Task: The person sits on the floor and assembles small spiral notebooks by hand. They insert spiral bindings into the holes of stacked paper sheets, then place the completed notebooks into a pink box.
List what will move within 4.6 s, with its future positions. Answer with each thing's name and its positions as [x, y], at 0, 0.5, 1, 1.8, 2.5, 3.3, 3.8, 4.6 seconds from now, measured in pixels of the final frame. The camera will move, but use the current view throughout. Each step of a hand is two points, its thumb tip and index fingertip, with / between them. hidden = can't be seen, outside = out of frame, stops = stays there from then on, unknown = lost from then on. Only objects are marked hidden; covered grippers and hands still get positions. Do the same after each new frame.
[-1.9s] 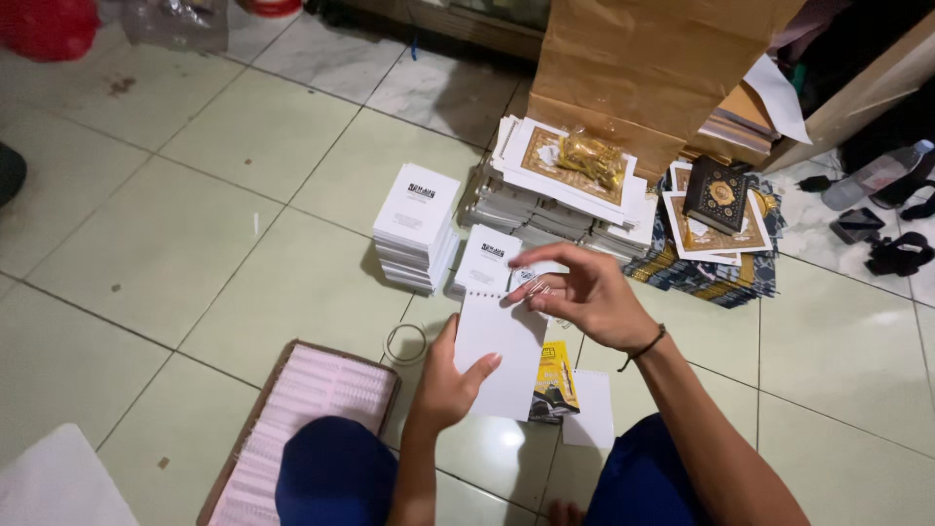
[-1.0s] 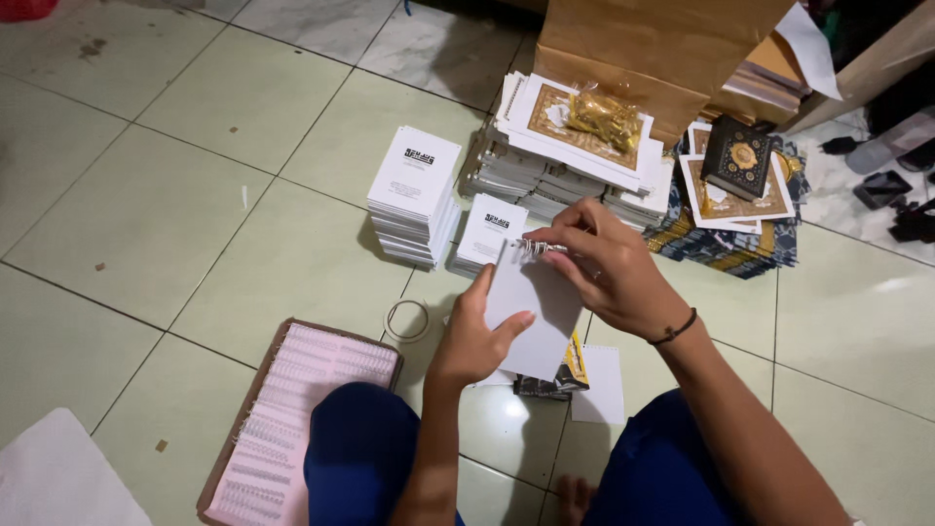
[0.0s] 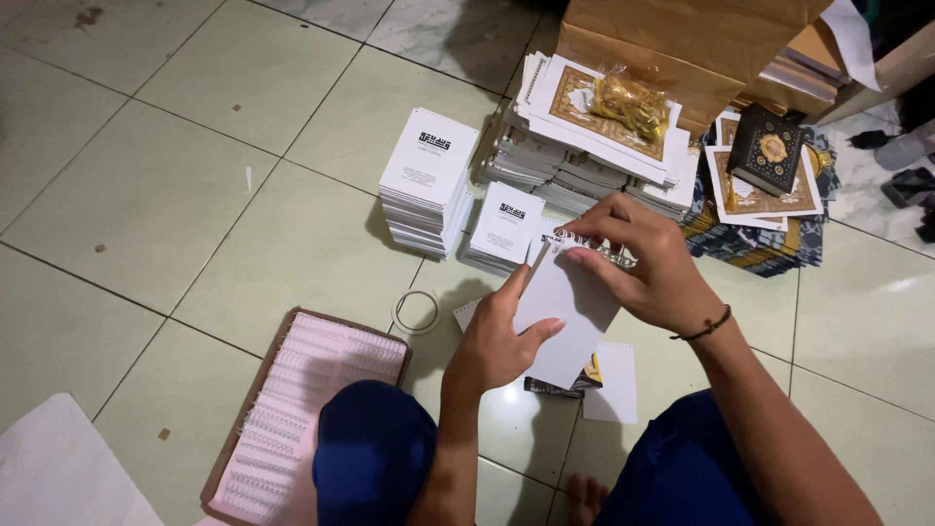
white hole-punched notebook block: [564, 313] [572, 319] [580, 326] [576, 323] [575, 320] [568, 308] [567, 305] [579, 351]
white wire spiral binding: [592, 245] [606, 262] [614, 273] [610, 269] [624, 271] [605, 267] [601, 290] [618, 373]
left hand: [558, 319]/[544, 268] [568, 334]/[553, 290] [568, 342]/[563, 307] [568, 338]/[553, 286] [562, 330]/[557, 296] [552, 323]/[533, 307] [546, 321]/[545, 306] [562, 353]/[557, 337]
right hand: [571, 248]/[568, 232] [577, 271]/[577, 250] [585, 289]/[588, 281] [585, 279]/[587, 274] [606, 274]/[597, 273] [626, 288]/[620, 272] [629, 305]/[617, 277] [665, 349]/[676, 332]

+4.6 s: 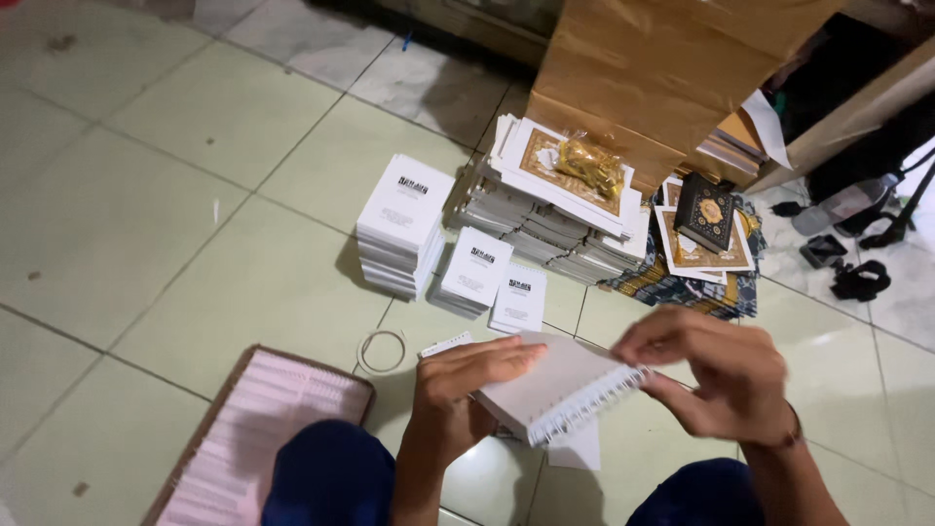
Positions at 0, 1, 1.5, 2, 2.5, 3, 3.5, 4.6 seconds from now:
white hole-punched notebook block: [552, 384] [570, 404] [567, 399] [579, 416] [593, 422] [592, 417] [593, 410] [579, 399]
white wire spiral binding: [589, 405] [614, 449] [608, 434] [630, 461] [648, 462] [649, 449] [650, 439] [631, 432]
left hand: [536, 386]/[531, 370] [507, 402]/[560, 385] [498, 404]/[552, 379] [509, 416]/[567, 396] [531, 403]/[578, 400] [541, 409]/[584, 397] [515, 414]/[580, 390] [542, 397]/[569, 381]
right hand: [630, 381]/[639, 366] [588, 464]/[601, 456] [594, 431]/[609, 424] [618, 463]/[631, 451] [633, 468]/[658, 460] [649, 454]/[662, 450] [640, 439]/[651, 441] [626, 428]/[645, 438]

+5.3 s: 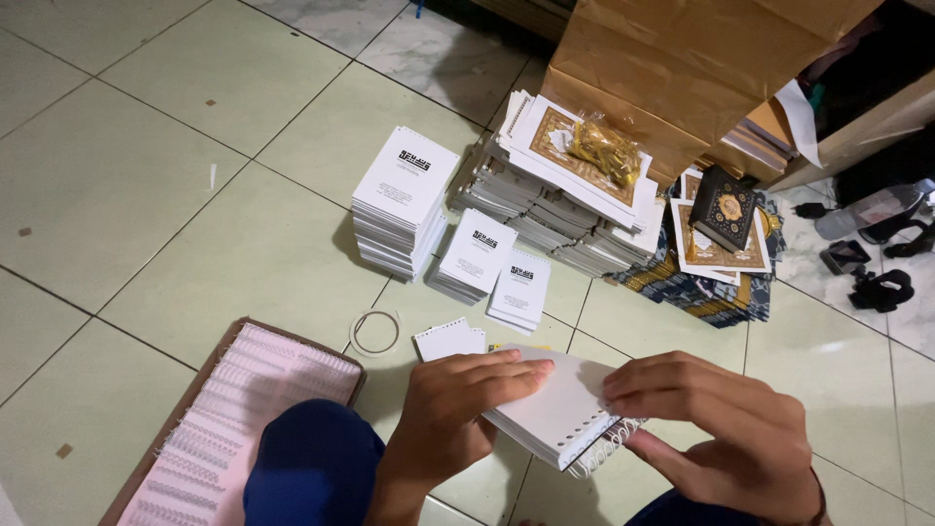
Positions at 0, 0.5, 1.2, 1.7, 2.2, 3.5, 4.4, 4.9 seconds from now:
left hand: [522, 393]/[543, 381] [490, 390]/[538, 379] [493, 394]/[537, 381] [494, 390]/[538, 382] [488, 400]/[542, 383] [474, 397]/[528, 386] [498, 397]/[528, 385] [501, 396]/[529, 388]
right hand: [616, 435]/[618, 408] [617, 423]/[622, 408] [617, 441]/[624, 420] [609, 433]/[619, 421] [618, 425]/[637, 434] [626, 422]/[628, 407] [632, 412]/[639, 401] [635, 415]/[646, 396]

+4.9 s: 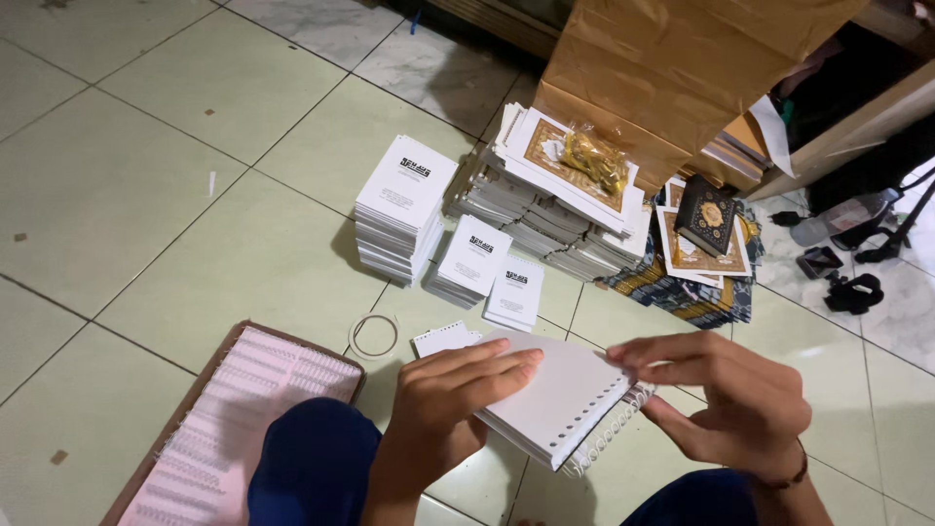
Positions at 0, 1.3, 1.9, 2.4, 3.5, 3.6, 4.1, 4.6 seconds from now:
white hole-punched notebook block: [551, 394] [575, 401] [601, 395] [589, 380] [567, 338] [561, 339] [576, 396] [538, 386]
white wire spiral binding: [609, 430] [625, 447] [651, 434] [640, 383] [572, 307] [566, 299] [537, 350] [547, 319]
left hand: [507, 383]/[535, 373] [491, 396]/[558, 376] [533, 380]/[581, 374] [566, 384]/[583, 361] [561, 358]/[546, 324] [553, 357]/[539, 320] [526, 376]/[519, 359] [535, 318]/[529, 339]
right hand: [633, 395]/[642, 378] [648, 402]/[676, 425] [687, 389]/[714, 414] [647, 401]/[645, 380] [591, 368]/[582, 300] [581, 361]/[582, 348] [583, 394]/[570, 375] [561, 339]/[558, 334]

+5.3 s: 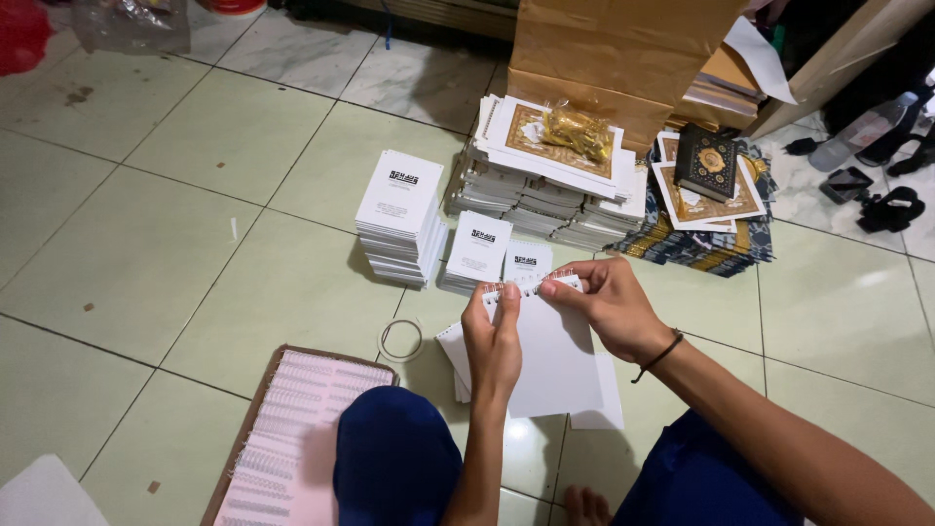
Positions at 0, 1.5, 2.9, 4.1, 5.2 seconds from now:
white hole-punched notebook block: [545, 348] [553, 342] outside hidden hidden
white wire spiral binding: [529, 281] [564, 297] outside hidden hidden
left hand: [507, 284]/[518, 296] [564, 340]/[536, 321] outside/[861, 513] [498, 357]/[498, 350] [493, 356]/[495, 352]
right hand: [541, 287]/[542, 292] [569, 314]/[578, 308] outside [554, 332]/[552, 311] [519, 310]/[510, 287]

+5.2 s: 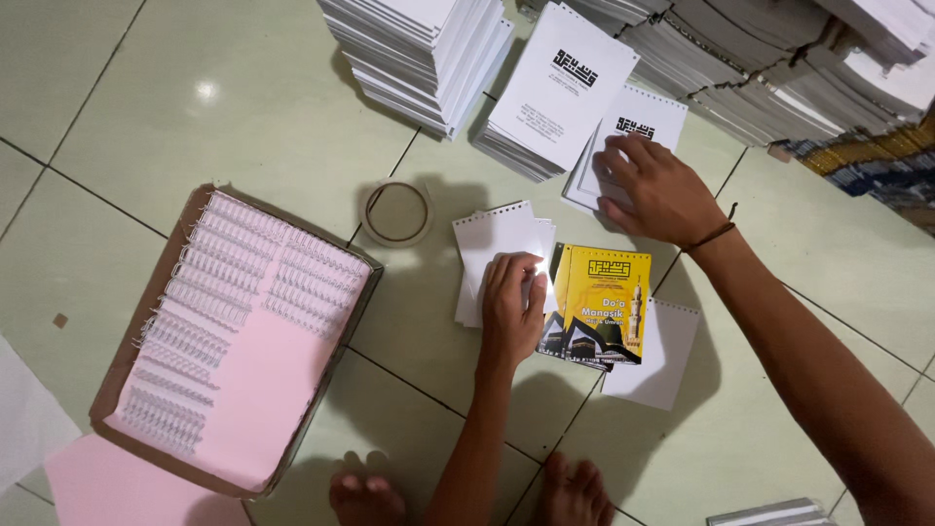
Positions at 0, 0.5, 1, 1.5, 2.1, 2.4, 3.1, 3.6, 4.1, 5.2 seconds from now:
right hand: [600, 203]/[600, 161] [592, 209]/[600, 169] [665, 145]/[665, 158] [636, 174]/[619, 161] [639, 173]/[618, 155] [630, 177]/[615, 148] [613, 210]/[591, 183] [611, 209]/[613, 192] [627, 197]/[617, 174] [609, 208]/[590, 195]

